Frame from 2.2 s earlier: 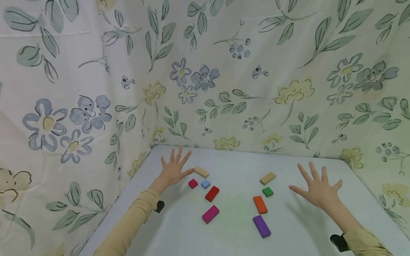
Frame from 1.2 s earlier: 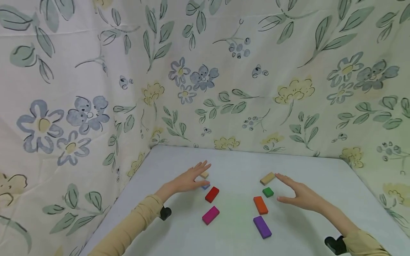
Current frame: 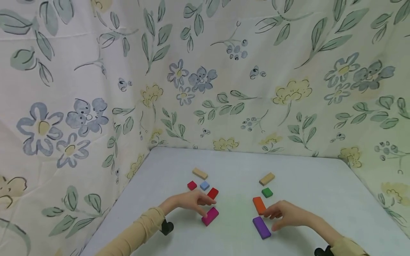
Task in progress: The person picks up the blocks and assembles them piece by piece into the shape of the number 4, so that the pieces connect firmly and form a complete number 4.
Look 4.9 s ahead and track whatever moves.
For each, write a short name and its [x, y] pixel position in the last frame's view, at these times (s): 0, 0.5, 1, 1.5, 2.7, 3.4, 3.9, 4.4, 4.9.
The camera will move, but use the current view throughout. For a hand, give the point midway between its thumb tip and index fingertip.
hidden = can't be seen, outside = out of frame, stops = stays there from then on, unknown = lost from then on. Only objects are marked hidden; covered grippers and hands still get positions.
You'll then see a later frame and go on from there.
long magenta block: [210, 216] [210, 216] [211, 216] [211, 217] [223, 209] [234, 205] [238, 203] stops
long purple block: [261, 228] [261, 228] [261, 227] [261, 227] [258, 221] [255, 221] [254, 220] [252, 220] [249, 219]
left hand: [211, 211] [212, 216] [211, 216] [211, 217] [223, 209] [234, 205] [238, 203] stops
right hand: [267, 223] [264, 225] [263, 228] [263, 228] [260, 223] [257, 221] [256, 220] [253, 221] [251, 220]

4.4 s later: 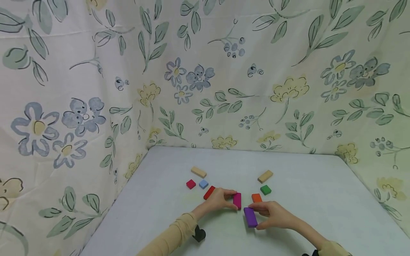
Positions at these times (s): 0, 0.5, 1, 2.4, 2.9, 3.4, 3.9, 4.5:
long purple block: [250, 218] [248, 217] [247, 218] [243, 218] [242, 217] [241, 217] stops
right hand: [252, 218] [250, 218] [249, 218] [244, 219] stops

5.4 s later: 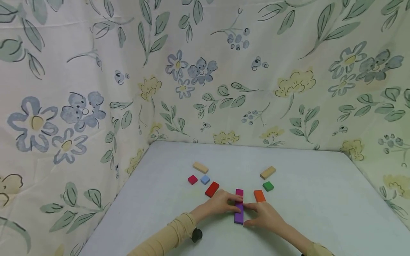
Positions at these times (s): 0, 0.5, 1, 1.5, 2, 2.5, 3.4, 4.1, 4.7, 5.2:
right hand: [243, 217] [246, 210] [261, 189] [277, 181] [276, 181] [272, 187] [271, 190] stops

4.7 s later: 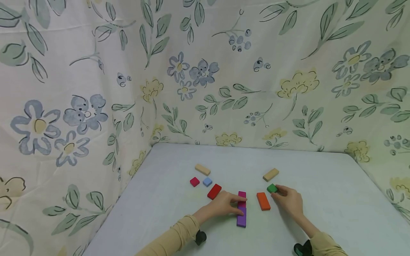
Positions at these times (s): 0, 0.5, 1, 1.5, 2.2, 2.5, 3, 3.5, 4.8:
small green block: [272, 188] [272, 188] [273, 187] [271, 183] [268, 172] [262, 170] [252, 168] [246, 172] [240, 185]
right hand: [276, 192] [276, 192] [276, 191] [275, 186] [272, 174] [266, 172] [256, 170] [249, 174] [242, 186]

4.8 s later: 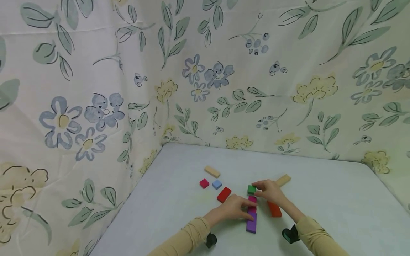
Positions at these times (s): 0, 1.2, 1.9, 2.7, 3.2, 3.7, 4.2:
right hand: [254, 191] [254, 195] [255, 196] [255, 193] [261, 189] [265, 186] [273, 190]

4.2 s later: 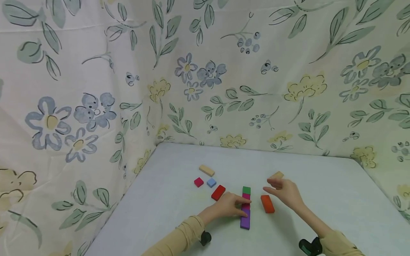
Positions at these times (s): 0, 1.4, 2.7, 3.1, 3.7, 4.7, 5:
long orange block: [268, 204] [266, 202] [269, 195] [272, 188] [274, 178] [266, 179] [265, 181]
right hand: [266, 186] [267, 207] [273, 198] [275, 190] [277, 180] [269, 180] [267, 182]

